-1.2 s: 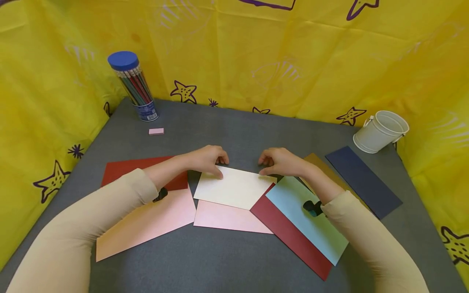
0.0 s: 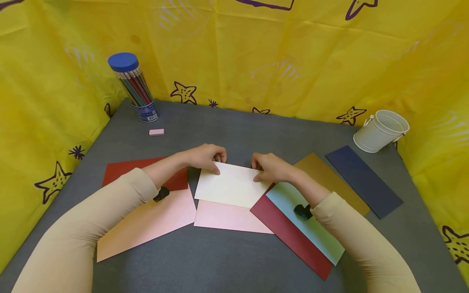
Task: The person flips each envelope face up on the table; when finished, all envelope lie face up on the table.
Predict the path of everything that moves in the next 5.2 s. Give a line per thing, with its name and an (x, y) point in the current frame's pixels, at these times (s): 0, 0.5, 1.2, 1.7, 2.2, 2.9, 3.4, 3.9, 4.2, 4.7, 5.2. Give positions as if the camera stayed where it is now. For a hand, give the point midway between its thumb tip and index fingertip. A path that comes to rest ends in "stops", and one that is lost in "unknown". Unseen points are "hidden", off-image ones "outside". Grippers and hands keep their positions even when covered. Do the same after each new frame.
cream white envelope: (234, 186) (238, 171) (240, 141) (248, 126) (252, 114) (248, 119) (246, 123) stops
left hand: (218, 169) (207, 160) (202, 138) (210, 117) (212, 107) (215, 115) (212, 122) (213, 124) (213, 125) (212, 124) (204, 121)
right hand: (251, 175) (253, 158) (275, 135) (283, 124) (285, 116) (277, 125) (275, 130) (274, 132) (273, 132) (273, 132) (260, 129)

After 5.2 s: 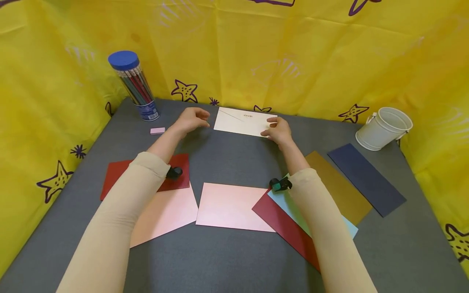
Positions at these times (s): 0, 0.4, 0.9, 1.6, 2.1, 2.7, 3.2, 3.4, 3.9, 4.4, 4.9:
dark red envelope: (173, 181) (173, 181) (173, 181) (149, 174) (150, 175) (158, 167) (188, 157) (202, 151) (229, 136) (245, 130) (255, 123)
left hand: (205, 119) (190, 129) (174, 152) (166, 162) (166, 162) (164, 155) (161, 149) (166, 143) (184, 130) (203, 123) (211, 114)
right hand: (262, 127) (228, 132) (190, 149) (179, 160) (181, 163) (193, 152) (217, 143) (229, 139) (257, 131) (276, 123) (287, 120)

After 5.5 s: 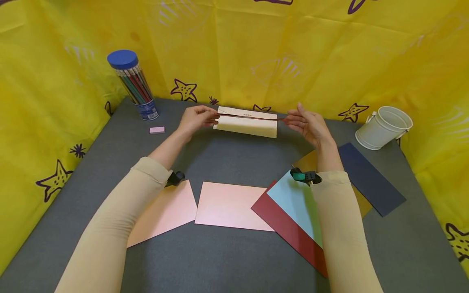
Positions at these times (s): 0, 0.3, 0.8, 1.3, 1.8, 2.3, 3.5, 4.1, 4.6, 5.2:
dark red envelope: (249, 116) (248, 122) (248, 124) (246, 127) stops
left hand: (211, 111) (211, 113) (212, 120) (212, 123) (211, 126) (211, 126) (211, 126) (192, 156) (174, 180) (174, 182)
right hand: (290, 109) (282, 119) (281, 124) (277, 127) (276, 130) (275, 128) (277, 118) (219, 144) (182, 176) (181, 190)

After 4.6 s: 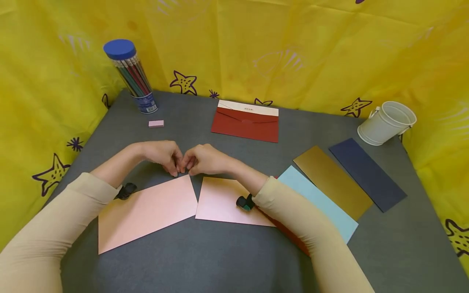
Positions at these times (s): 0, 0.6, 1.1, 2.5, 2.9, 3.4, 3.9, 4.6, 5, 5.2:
peach pink envelope: (148, 212) (151, 212) (151, 210) (192, 152) (215, 138) (237, 130) (246, 123) (248, 124) (246, 131) (246, 131)
left hand: (174, 176) (174, 177) (170, 180) (169, 137) (177, 125) (195, 126) (204, 120) (209, 118) (206, 124) (207, 124)
right hand: (182, 172) (181, 185) (183, 186) (224, 137) (247, 128) (270, 122) (281, 120) (286, 124) (280, 128) (279, 128)

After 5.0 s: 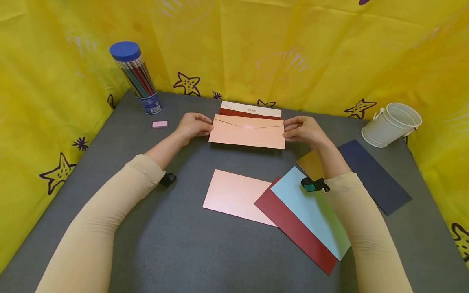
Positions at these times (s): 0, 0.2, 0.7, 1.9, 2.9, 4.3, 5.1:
left hand: (209, 124) (210, 125) (210, 123) (212, 126) (216, 122) (237, 183) (235, 183)
right hand: (282, 129) (281, 129) (278, 130) (277, 132) (279, 128) (252, 179) (252, 184)

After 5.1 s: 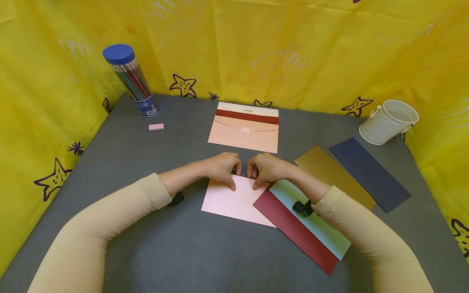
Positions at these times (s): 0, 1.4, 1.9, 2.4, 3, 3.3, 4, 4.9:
pale pink envelope: (240, 199) (234, 157) (249, 138) (249, 123) (246, 127) (246, 131) (244, 145) (243, 145)
left hand: (233, 184) (206, 143) (207, 131) (208, 118) (207, 119) (207, 126) (207, 135) (204, 135)
right hand: (250, 185) (264, 146) (284, 131) (288, 117) (284, 126) (281, 133) (272, 147) (271, 146)

